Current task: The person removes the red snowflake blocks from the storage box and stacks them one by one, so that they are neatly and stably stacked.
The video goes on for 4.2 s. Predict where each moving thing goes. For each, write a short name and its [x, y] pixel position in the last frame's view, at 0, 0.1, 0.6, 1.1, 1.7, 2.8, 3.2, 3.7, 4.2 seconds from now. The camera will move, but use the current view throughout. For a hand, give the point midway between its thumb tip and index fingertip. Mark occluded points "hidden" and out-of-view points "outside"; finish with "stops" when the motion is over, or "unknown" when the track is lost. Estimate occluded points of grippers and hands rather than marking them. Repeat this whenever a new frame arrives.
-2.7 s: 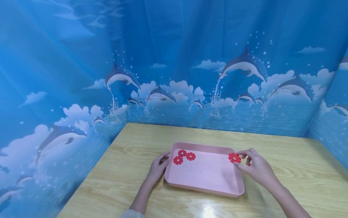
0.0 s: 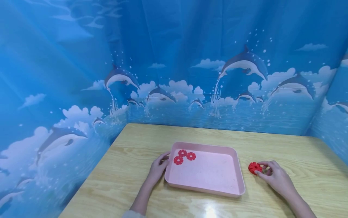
right hand: [257, 168] [257, 168] [257, 169] [257, 168] [258, 167] [214, 155] [196, 156] [191, 157] [192, 157]

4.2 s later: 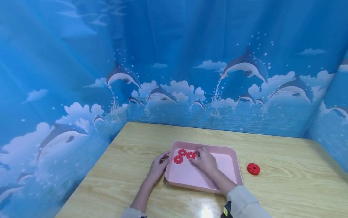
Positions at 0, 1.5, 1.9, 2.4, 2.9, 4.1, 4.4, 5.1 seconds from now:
red snowflake block: [191, 156] [213, 160] [232, 160] [251, 161] [257, 163] [254, 168] stops
right hand: [191, 157] [215, 162] [233, 162] [252, 163] [258, 165] [256, 169] stops

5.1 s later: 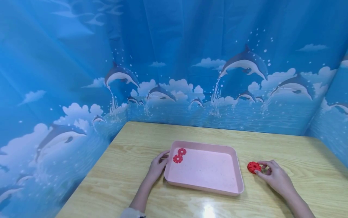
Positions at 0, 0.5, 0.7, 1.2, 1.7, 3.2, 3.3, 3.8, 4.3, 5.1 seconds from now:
red snowflake block: [178, 159] [178, 159] [178, 159] [178, 159] [178, 159] [177, 159] [178, 159] [178, 160] [178, 160] [185, 158]
right hand: [256, 168] [256, 168] [256, 167] [256, 161] [226, 153] [180, 160] [180, 160] [179, 161] [180, 161] [188, 160]

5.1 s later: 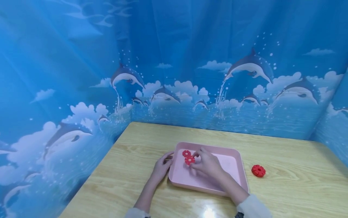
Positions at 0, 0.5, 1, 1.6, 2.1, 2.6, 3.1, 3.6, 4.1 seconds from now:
red snowflake block: [190, 160] [206, 160] [224, 160] [251, 161] [260, 164] [260, 168] stops
right hand: [192, 162] [208, 163] [227, 162] [254, 163] [263, 166] [263, 170] stops

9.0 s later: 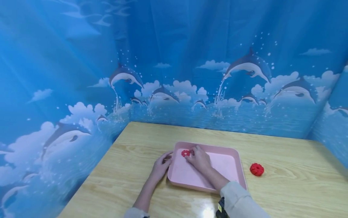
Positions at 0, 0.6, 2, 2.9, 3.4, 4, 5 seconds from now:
red snowflake block: [186, 153] [186, 154] [223, 154] [255, 158] [260, 162] [260, 166] [258, 167]
right hand: [187, 154] [187, 155] [226, 157] [258, 161] [263, 165] [263, 168] [261, 170]

